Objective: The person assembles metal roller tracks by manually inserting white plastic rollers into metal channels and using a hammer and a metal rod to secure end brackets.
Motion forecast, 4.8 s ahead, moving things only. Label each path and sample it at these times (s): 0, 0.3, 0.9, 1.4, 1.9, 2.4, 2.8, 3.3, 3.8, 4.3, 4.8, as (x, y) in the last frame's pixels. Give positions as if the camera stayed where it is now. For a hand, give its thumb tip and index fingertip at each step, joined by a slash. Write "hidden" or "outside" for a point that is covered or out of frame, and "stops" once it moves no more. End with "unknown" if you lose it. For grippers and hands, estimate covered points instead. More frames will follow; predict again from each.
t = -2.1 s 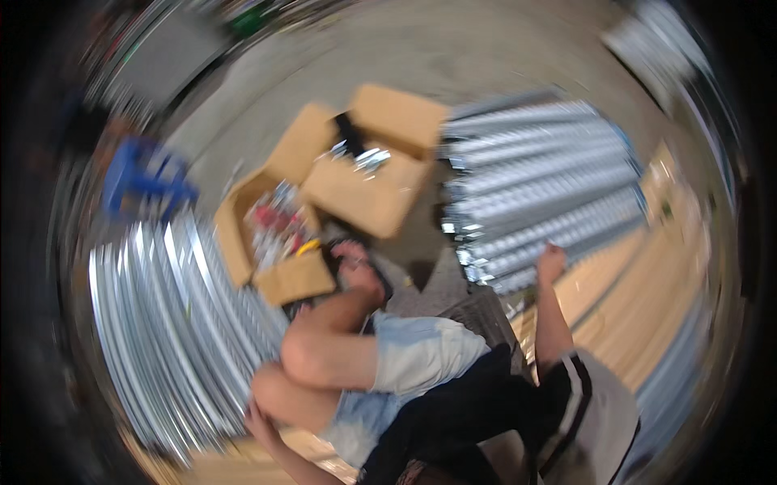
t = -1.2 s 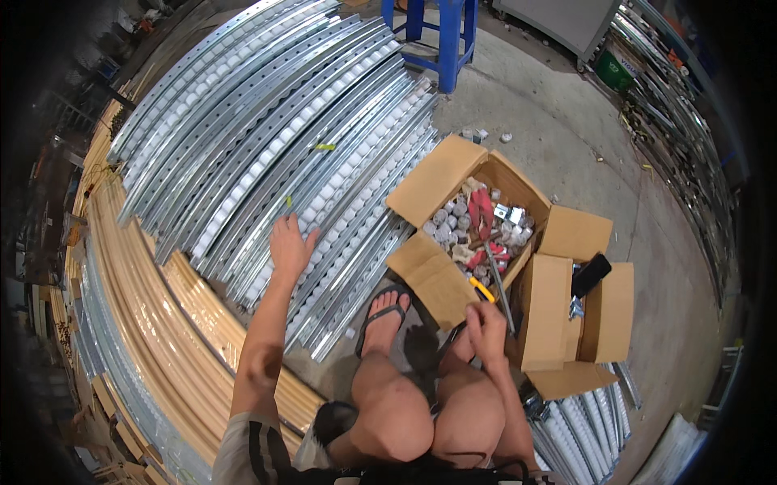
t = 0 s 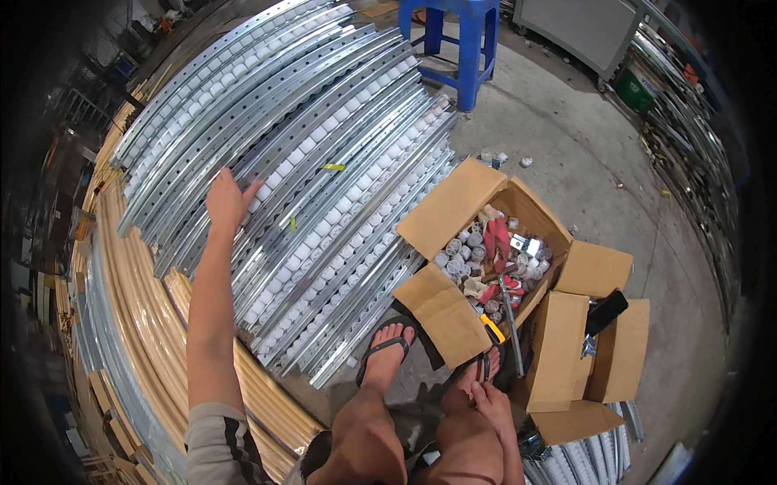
metal roller track with white rollers: (282, 124) (286, 124) (296, 152) (350, 249) (387, 332) (396, 332) (400, 332) (396, 340) stops
yellow and blue screwdriver: (488, 323) (488, 323) (488, 323) (488, 323) (488, 323) (488, 323) (483, 319) (525, 331) (506, 324) (493, 345) (508, 295)
left hand: (259, 183)/(232, 179) (259, 187)/(232, 188) (267, 205)/(237, 206) (290, 346)/(268, 330) (294, 384)/(286, 369) (309, 391)/(298, 371) (395, 348)/(385, 324) (390, 357)/(379, 339) stops
right hand: (475, 384)/(476, 391) (479, 387)/(477, 394) (476, 389)/(478, 400) (474, 387)/(471, 398) (457, 328)/(457, 334) (491, 300)/(502, 299) (488, 327)/(495, 321) (530, 342)/(535, 335) (508, 337)/(513, 325) (490, 350)/(493, 346) (515, 300)/(514, 290)

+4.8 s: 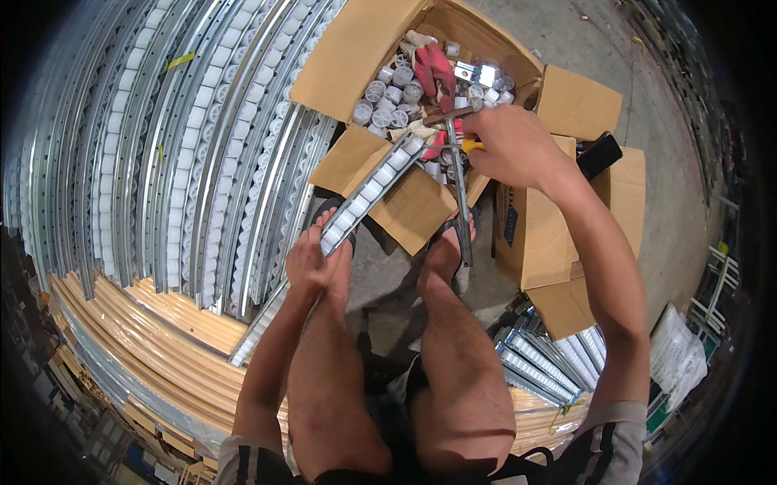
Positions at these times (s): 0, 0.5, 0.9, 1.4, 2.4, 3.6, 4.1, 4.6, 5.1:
metal roller track with white rollers: (336, 232) (334, 242) (336, 244) (336, 240) (336, 239) (313, 234) (328, 263) (339, 256) (340, 255)
yellow and blue screwdriver: (469, 145) (485, 156) (480, 138) (460, 109) (498, 151) (466, 199) (494, 196) (473, 199) (478, 201)
left hand: (341, 247)/(322, 227) (343, 240)/(324, 230) (352, 252)/(322, 225) (353, 256)/(324, 224) (348, 256)/(325, 230) (318, 252)/(313, 239) (259, 340)/(238, 346) (248, 366)/(236, 366) (252, 373)/(245, 368)
right hand: (481, 151)/(476, 136) (503, 168)/(496, 148) (500, 147)/(497, 133) (473, 118)/(474, 112) (505, 145)/(512, 138) (485, 207)/(477, 206) (516, 196)/(511, 195) (497, 194)/(492, 196) (499, 197)/(493, 196)

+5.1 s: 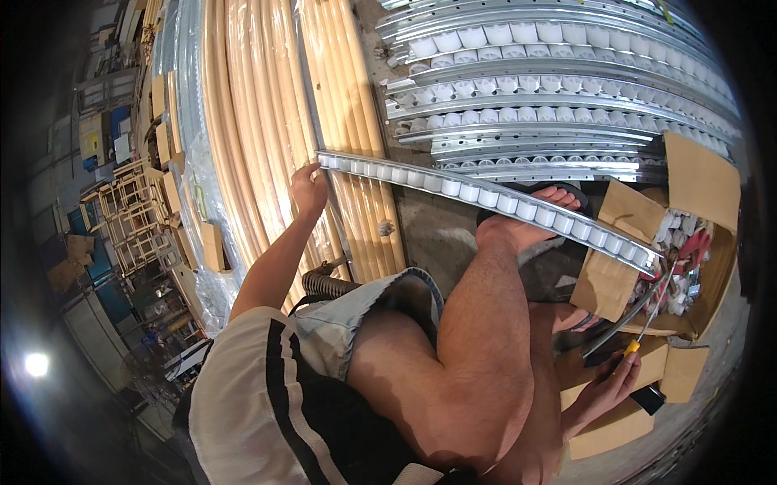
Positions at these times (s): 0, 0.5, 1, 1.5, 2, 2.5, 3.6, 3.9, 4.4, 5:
metal roller track with white rollers: (492, 199) (506, 203) (548, 213) (546, 200) (543, 199) (545, 201) (536, 197) stops
yellow and blue screwdriver: (634, 346) (624, 351) (633, 338) (661, 308) stops
white plastic roller: hidden hidden hidden hidden hidden hidden (647, 319) (644, 316) (642, 307) (643, 290)
left hand: (315, 177)/(313, 165) (382, 187)/(379, 181) (550, 235)/(586, 213) (556, 224)/(580, 207) (553, 223)/(575, 202) (561, 235)/(581, 219) (538, 286)/(541, 282) (527, 280)/(530, 277) (514, 280)/(518, 277) (649, 277)/(652, 274)
right hand: (635, 356)/(631, 348) (619, 360)/(617, 352) (620, 339)/(627, 340) (653, 303)/(653, 308) (679, 281)/(677, 282) (690, 286)/(692, 295) (652, 333)/(655, 311) (650, 329)/(652, 307) (649, 320)/(651, 299) (647, 300)/(648, 279)

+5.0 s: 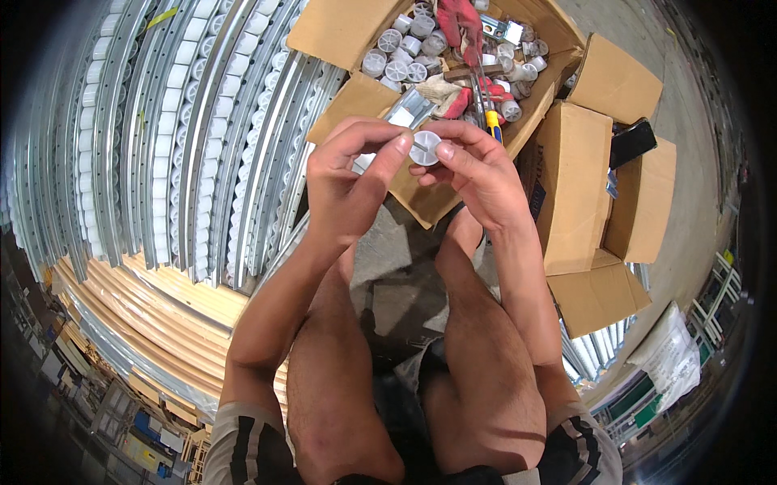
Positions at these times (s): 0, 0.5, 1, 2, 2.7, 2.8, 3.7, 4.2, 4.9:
metal roller track with white rollers: (310, 221) (310, 221) (310, 221) (319, 202) (317, 205) (318, 202) (319, 201) (313, 207) (305, 222)
white plastic roller: (424, 148) (422, 152) (411, 141) (425, 102) (421, 97) (419, 98) (423, 99) (418, 102) (434, 96)
left hand: (396, 142)/(399, 134) (399, 146)/(399, 139) (391, 135)/(394, 132) (419, 124)/(400, 91) (417, 114)/(409, 89) (416, 114)/(408, 89) (420, 116)/(413, 85) (420, 119)/(410, 91) (435, 113)/(422, 87)
right hand: (444, 143)/(427, 128) (428, 148)/(429, 141) (425, 142)/(424, 136) (441, 112)/(446, 107) (437, 108)/(441, 104) (435, 108)/(439, 105) (468, 128)/(478, 119) (434, 111)/(439, 106) (446, 101)/(448, 102)

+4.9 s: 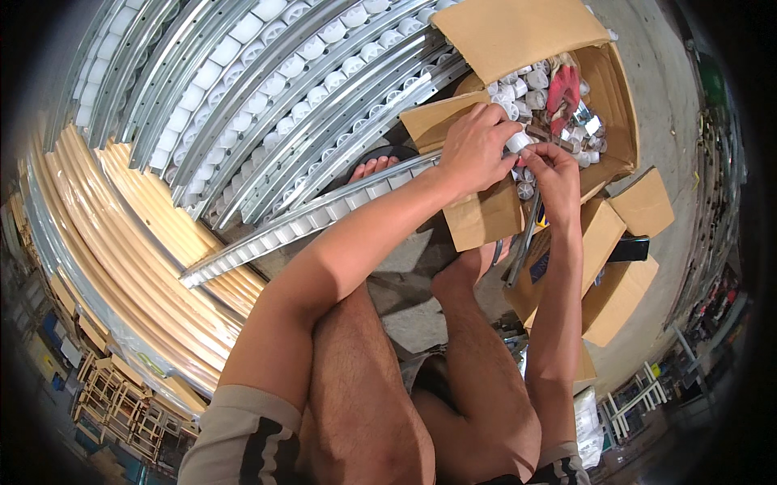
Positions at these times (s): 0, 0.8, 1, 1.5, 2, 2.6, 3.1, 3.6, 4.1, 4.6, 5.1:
metal roller track with white rollers: (358, 196) (375, 191) (378, 190) (379, 187) (379, 186) (380, 185) (377, 184) (383, 180) (390, 179) (395, 173) (406, 172)
yellow and blue screwdriver: (571, 179) (571, 179) (565, 190) (596, 206) (615, 212) (610, 184) (592, 217) (648, 257) (626, 258) (558, 237) (621, 272)
white plastic roller: (518, 142) (509, 141) (508, 141) (504, 135) (501, 137) (500, 135) (498, 134) (496, 132) (494, 129) (488, 127) (499, 136)
left hand: (515, 157)/(516, 130) (503, 153)/(516, 132) (500, 153)/(516, 136) (498, 163)/(522, 137) (492, 163)/(516, 138) (490, 162)/(518, 139) (485, 157)/(514, 138) (482, 153)/(516, 133) (483, 153)/(516, 133) (480, 147)/(510, 127) (485, 155)/(506, 118)
right hand: (524, 151)/(522, 152) (539, 194)/(551, 196) (533, 205)/(547, 204) (579, 216)/(584, 207) (598, 225)/(596, 197) (593, 169)/(580, 162) (554, 211)/(549, 199) (592, 227)/(583, 225) (565, 229)/(560, 235) (490, 235)/(504, 209) (537, 261)/(542, 238)

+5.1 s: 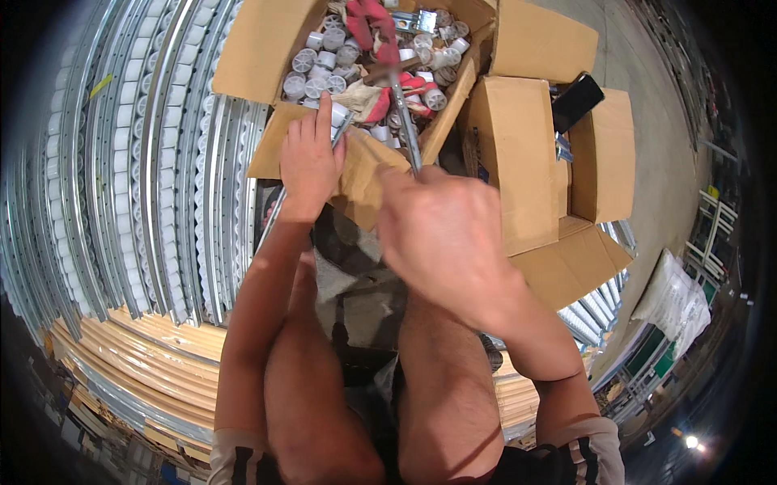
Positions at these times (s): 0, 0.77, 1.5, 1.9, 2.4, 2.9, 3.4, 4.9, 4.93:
metal roller track with white rollers: (278, 209) (278, 233) (289, 213) (280, 216) (268, 216) (275, 229) (278, 239) (280, 252) (280, 253)
yellow and blue screwdriver: (416, 167) (429, 103) (355, 93) stops
white plastic roller: (338, 114) (336, 116) (338, 119) (336, 120) (313, 119) (351, 145) (355, 153) (381, 158) (380, 159)
shiny metal end bracket: (415, 22) (415, 22) (415, 22) (414, 25) (386, 94) (424, 90) (413, 96) (338, 98) (343, 119)
left hand: (344, 137)/(326, 97) (331, 172)/(301, 140) (308, 224)/(275, 201) (335, 173)/(302, 142) (312, 159)/(305, 150) (329, 191)/(303, 150) (340, 199)/(311, 161) (359, 207)/(331, 175) (358, 206)/(330, 174)
right hand: (397, 208)/(394, 181) (441, 129)/(443, 112) (420, 42)/(429, 35) (419, 37)/(433, 17) (401, 125)/(402, 106) (443, 126)/(437, 88) (446, 113)/(432, 78) (377, 109)/(344, 93) (377, 113)/(345, 98)

